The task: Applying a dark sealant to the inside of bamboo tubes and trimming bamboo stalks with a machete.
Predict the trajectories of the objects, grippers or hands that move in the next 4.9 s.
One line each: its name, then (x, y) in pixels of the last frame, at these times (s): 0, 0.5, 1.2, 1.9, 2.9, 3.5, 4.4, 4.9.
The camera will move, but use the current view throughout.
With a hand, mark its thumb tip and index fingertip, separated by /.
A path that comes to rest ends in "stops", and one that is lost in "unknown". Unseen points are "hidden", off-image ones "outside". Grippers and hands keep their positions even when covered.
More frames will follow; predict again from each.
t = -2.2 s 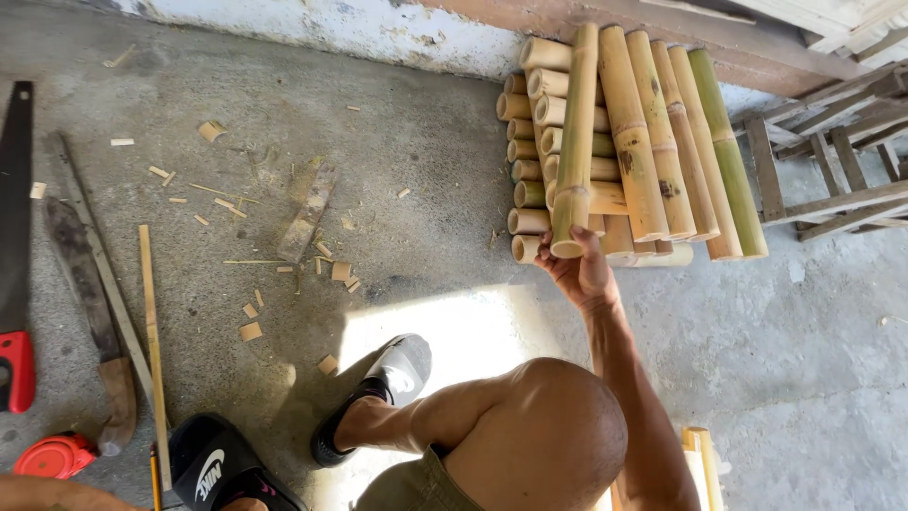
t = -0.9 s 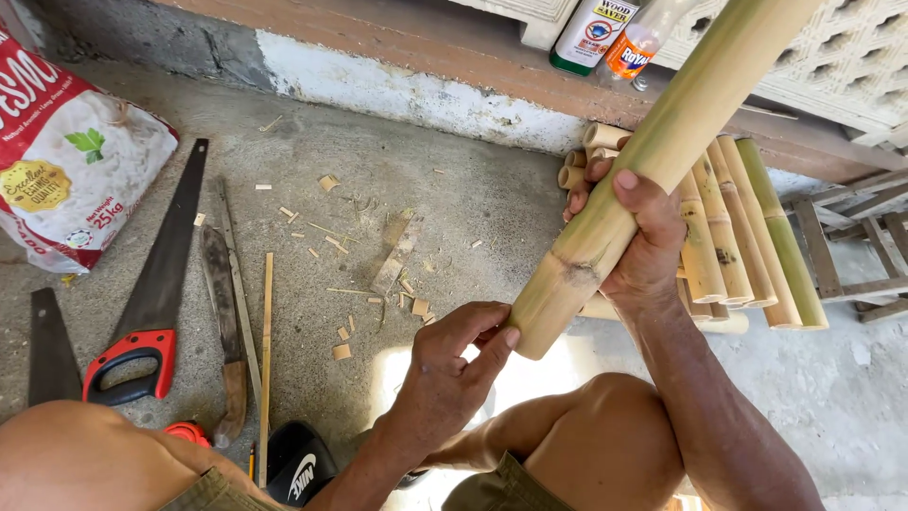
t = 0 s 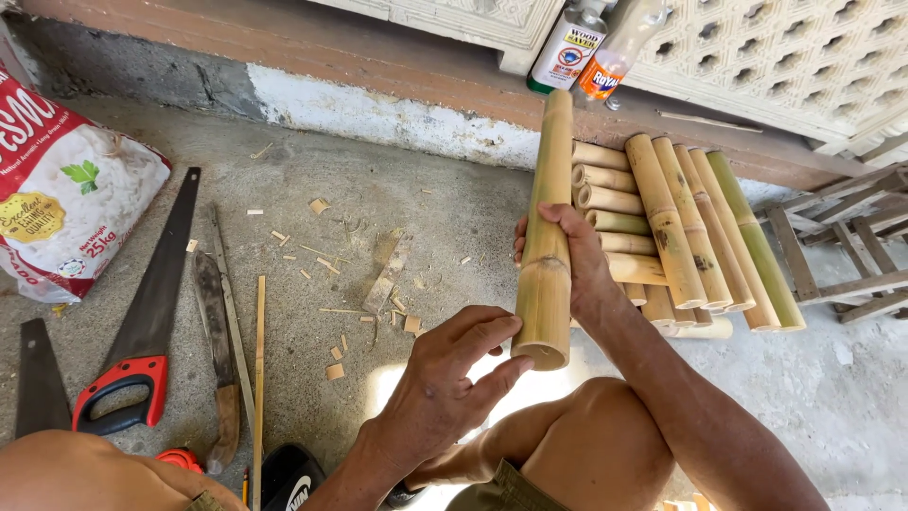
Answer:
long yellow-green bamboo tube: (550, 213) (550, 210) (553, 206) (575, 231) (538, 226) (503, 232) (472, 237) (459, 236)
machete with wooden handle: (221, 355) (221, 355) (221, 355) (221, 355) (221, 355) (221, 355) (218, 347) (300, 273)
flat worn piece of wood: (389, 274) (389, 274) (389, 274) (389, 274) (389, 274) (404, 292) (385, 290) (385, 290)
left hand: (530, 369)/(522, 330) (525, 358)/(523, 338) (508, 348)/(512, 329) (384, 403)/(389, 393) (243, 285)/(218, 291) (376, 298)/(375, 292) (238, 397)/(211, 398) (314, 332)/(319, 344)
right hand: (544, 210)/(531, 214) (542, 212)/(530, 219) (541, 213)/(529, 220) (589, 202)/(606, 176) (532, 229)/(543, 214) (533, 233)/(546, 208) (471, 236)/(484, 218) (468, 230)/(485, 209)

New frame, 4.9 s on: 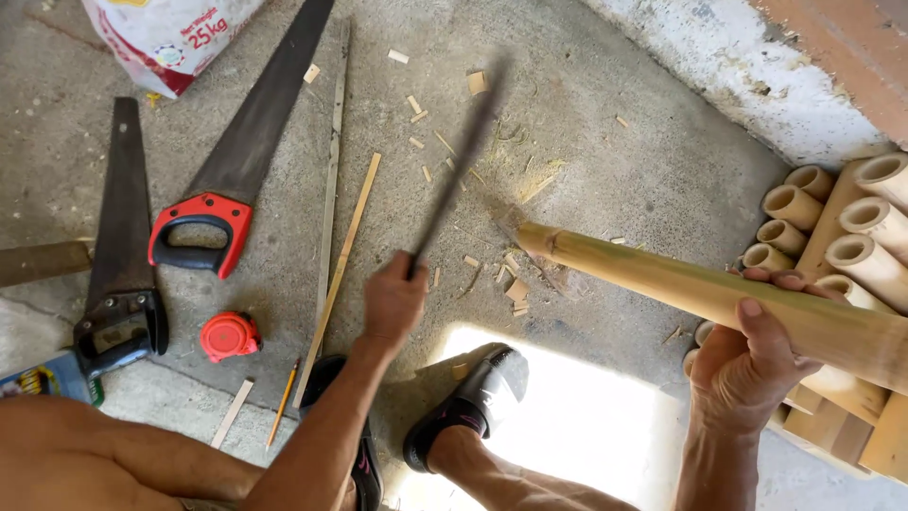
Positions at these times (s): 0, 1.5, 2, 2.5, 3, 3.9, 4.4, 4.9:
machete with wooden handle: (447, 196) (523, 229) (551, 237) (550, 233) (562, 236) (563, 236) (549, 234) (524, 235)
left hand: (425, 264)/(424, 277) (507, 256)/(486, 286) (521, 264)/(499, 290) (519, 265)/(501, 286) (529, 269)/(507, 293) (527, 267)/(504, 290) (517, 263)/(493, 288) (502, 259)/(481, 285)
right hand: (750, 303)/(811, 293) (748, 311)/(805, 302) (756, 311)/(809, 305) (757, 314)/(808, 306) (759, 318)/(804, 311) (763, 318)/(816, 307) (768, 318)/(811, 308) (769, 324)/(810, 322)

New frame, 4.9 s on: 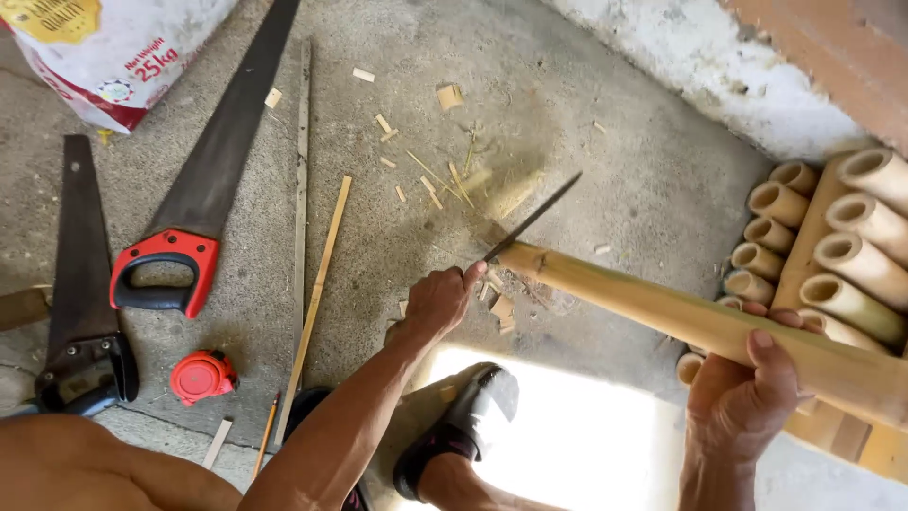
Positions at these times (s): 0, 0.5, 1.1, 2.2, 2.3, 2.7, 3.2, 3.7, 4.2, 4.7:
long yellow-green bamboo tube: (709, 328) (704, 323) (709, 327) (705, 328) (709, 328) (707, 326) (712, 345) (714, 352) (711, 359) (718, 359)
machete with wooden handle: (499, 248) (530, 253) (525, 257) (535, 256) (537, 261) (542, 261) (499, 257) (469, 245) (461, 268) (461, 268)
left hand: (480, 272)/(460, 299) (496, 283)/(477, 307) (491, 272)/(470, 300) (497, 284)/(473, 304) (498, 282)/(476, 303) (501, 281)/(478, 301) (473, 274)/(450, 300) (455, 267)/(426, 267) (501, 277)/(495, 257) (511, 270)/(504, 243)
right hand: (755, 340)/(798, 336) (753, 340)/(799, 337) (757, 338)/(808, 330) (754, 345)/(802, 341) (751, 351)/(796, 348) (749, 348)/(796, 348) (754, 360)/(798, 356) (768, 384)/(786, 370) (825, 432)/(846, 407) (828, 450)/(884, 446)

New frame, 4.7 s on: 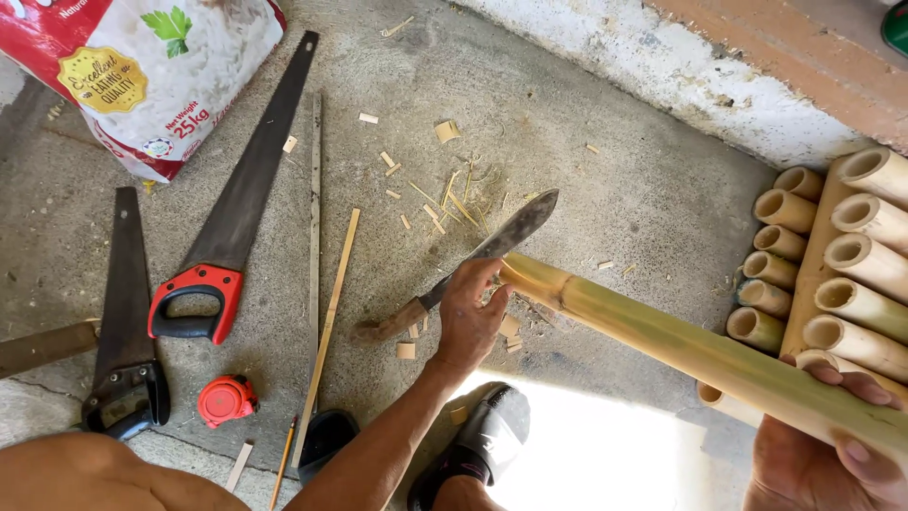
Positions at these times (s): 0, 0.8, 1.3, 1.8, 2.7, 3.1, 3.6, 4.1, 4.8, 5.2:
long yellow-green bamboo tube: (709, 356) (723, 367) (710, 349) (703, 339) (696, 338) (699, 337) (696, 335) (696, 336) (698, 338) (702, 343)
machete with wooden handle: (457, 275) (457, 275) (457, 275) (469, 265) (521, 260) (541, 269) (533, 262) (548, 263) (538, 264) (528, 269)
left hand: (511, 284)/(503, 260) (533, 268)/(534, 272) (506, 228)/(506, 237) (453, 295)/(440, 304) (507, 295)/(487, 316) (517, 300)/(493, 319) (507, 301)/(486, 324) (516, 300)/(494, 321) (517, 302)/(496, 325) (509, 303)/(488, 323)
right hand: (824, 440)/(878, 431) (748, 392)/(805, 378) (714, 355)/(752, 338) (733, 345)/(762, 335) (723, 345)/(762, 343) (724, 341)/(768, 337) (726, 340)/(760, 337) (724, 343)/(772, 334) (722, 341)/(760, 337) (725, 345)/(765, 340)

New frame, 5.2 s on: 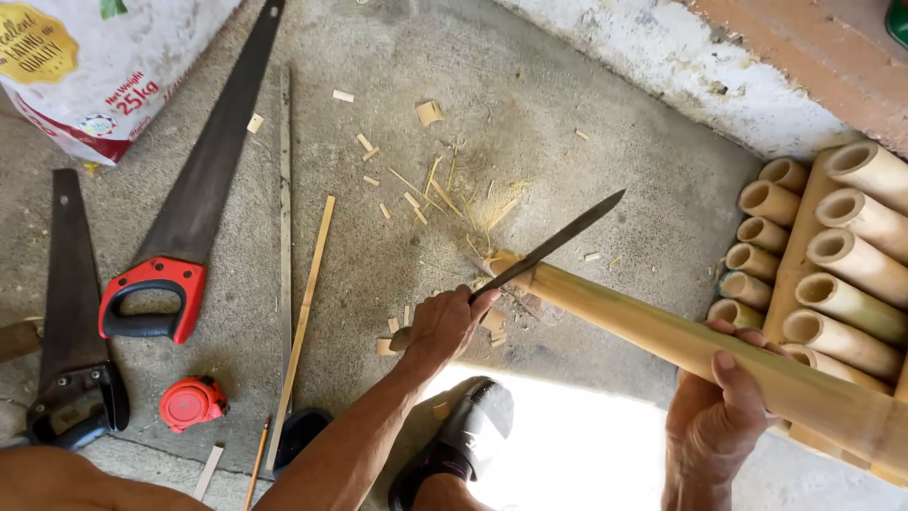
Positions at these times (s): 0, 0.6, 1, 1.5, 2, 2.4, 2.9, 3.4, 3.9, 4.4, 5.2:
long yellow-green bamboo tube: (702, 352) (708, 351) (702, 350) (708, 355) (702, 350) (704, 358) (706, 362) (706, 350) (720, 369) (724, 367) (730, 370)
machete with wooden handle: (518, 268) (492, 257) (533, 274) (518, 265) (503, 265) (508, 268) (514, 268) (533, 270) (497, 262) (548, 284) (537, 283)
left hand: (495, 296)/(471, 316) (479, 287)/(457, 313) (502, 304)/(477, 322) (498, 294)/(471, 318) (486, 290)/(463, 313) (491, 293)/(476, 324) (492, 295)/(478, 330) (502, 306)/(489, 332) (477, 295)/(467, 325) (525, 321)/(508, 349) (514, 320)/(501, 342)
right hand: (727, 356)/(770, 352) (732, 356)/(770, 358) (728, 365)/(776, 364) (731, 367)/(776, 360) (733, 361)/(771, 361) (727, 363)/(764, 358) (729, 362)/(762, 359) (734, 357)/(761, 352) (796, 392)/(816, 362) (814, 396)/(845, 369) (816, 396)/(859, 373)

